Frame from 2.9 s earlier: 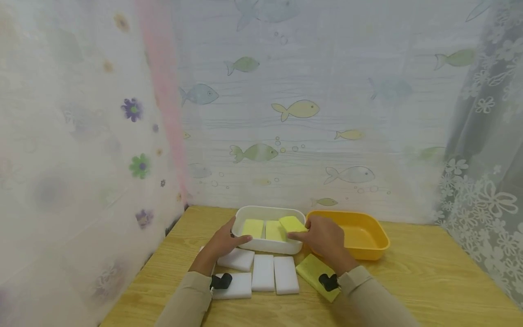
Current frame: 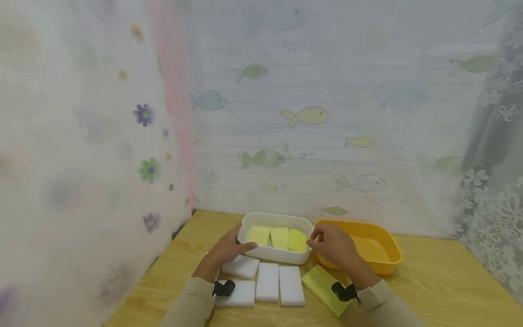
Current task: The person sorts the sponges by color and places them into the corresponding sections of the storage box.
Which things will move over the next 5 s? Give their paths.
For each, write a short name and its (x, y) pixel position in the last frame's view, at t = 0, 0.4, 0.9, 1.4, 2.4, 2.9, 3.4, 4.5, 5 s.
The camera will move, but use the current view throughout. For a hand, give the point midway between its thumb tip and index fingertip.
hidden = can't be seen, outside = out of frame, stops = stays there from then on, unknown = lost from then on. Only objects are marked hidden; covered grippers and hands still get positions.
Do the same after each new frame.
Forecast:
right hand: (307, 243) (315, 252) (325, 276) (332, 289) (337, 296) (336, 292) (337, 297) (334, 296) (333, 292)

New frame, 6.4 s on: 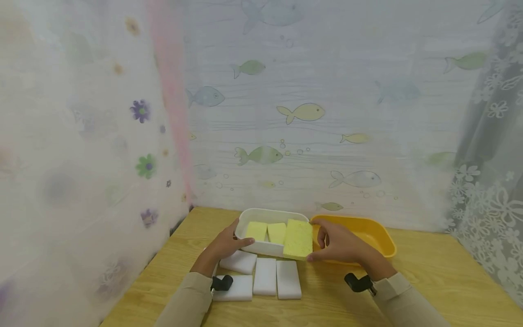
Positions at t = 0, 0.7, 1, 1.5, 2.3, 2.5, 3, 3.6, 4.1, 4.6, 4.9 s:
large yellow sponge: (297, 239) (286, 229) (283, 227) (278, 225) (273, 224) (276, 231) stops
right hand: (305, 240) (294, 230) (289, 227) (284, 225) (278, 225) (279, 226) (285, 223) (314, 223) (350, 225) (369, 235) (371, 236)

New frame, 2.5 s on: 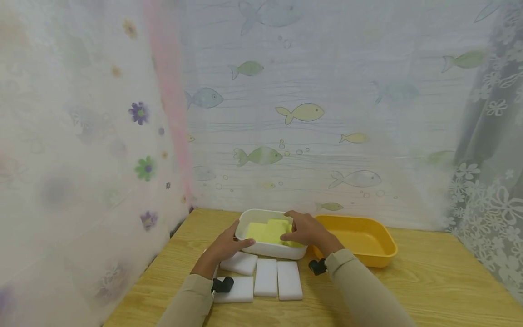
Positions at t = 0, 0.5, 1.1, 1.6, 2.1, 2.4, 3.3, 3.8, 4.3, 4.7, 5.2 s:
left hand: (246, 227) (246, 228) (246, 227) (246, 227) (246, 227) (246, 227) (212, 244) (204, 257) (204, 263) (203, 263) (209, 255)
right hand: (280, 227) (285, 224) (314, 223) (350, 225) (370, 234) (371, 236) (370, 238) stops

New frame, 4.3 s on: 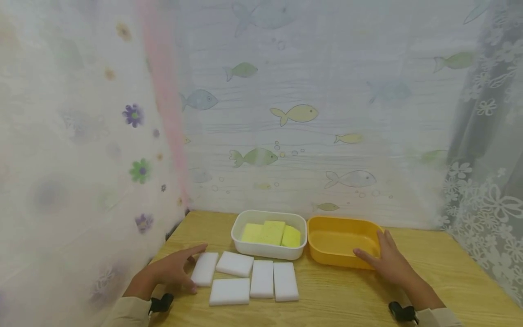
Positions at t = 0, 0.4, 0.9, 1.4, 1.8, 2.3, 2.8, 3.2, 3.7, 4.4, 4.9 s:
white sponge: (204, 269) (204, 269) (209, 261) (226, 256) (235, 253) (251, 247) (264, 232) (276, 230) (287, 222) (302, 222) (312, 225)
left hand: (200, 265) (199, 265) (204, 258) (221, 253) (231, 248) (247, 245) (261, 234) (272, 230) (283, 225) (298, 225) (309, 227)

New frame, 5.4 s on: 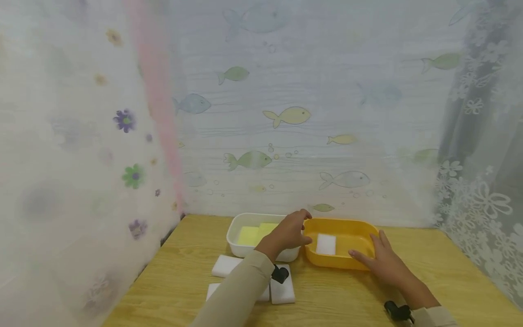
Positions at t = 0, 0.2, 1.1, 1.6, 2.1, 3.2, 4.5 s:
left hand: (309, 229) (308, 231) (287, 234) (276, 241) (275, 258) (279, 285) (281, 287)

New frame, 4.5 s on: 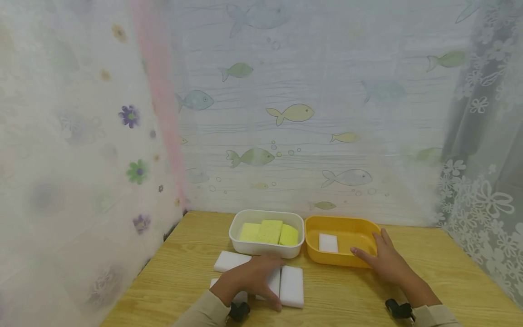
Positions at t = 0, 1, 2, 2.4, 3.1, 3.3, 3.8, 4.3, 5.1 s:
white sponge: (292, 286) (301, 277) (315, 252) (318, 241) (324, 229) (326, 225) (326, 226) (327, 232) (319, 237)
left hand: (282, 283) (292, 274) (304, 251) (308, 240) (315, 228) (316, 226) (317, 229) (317, 230) (313, 229)

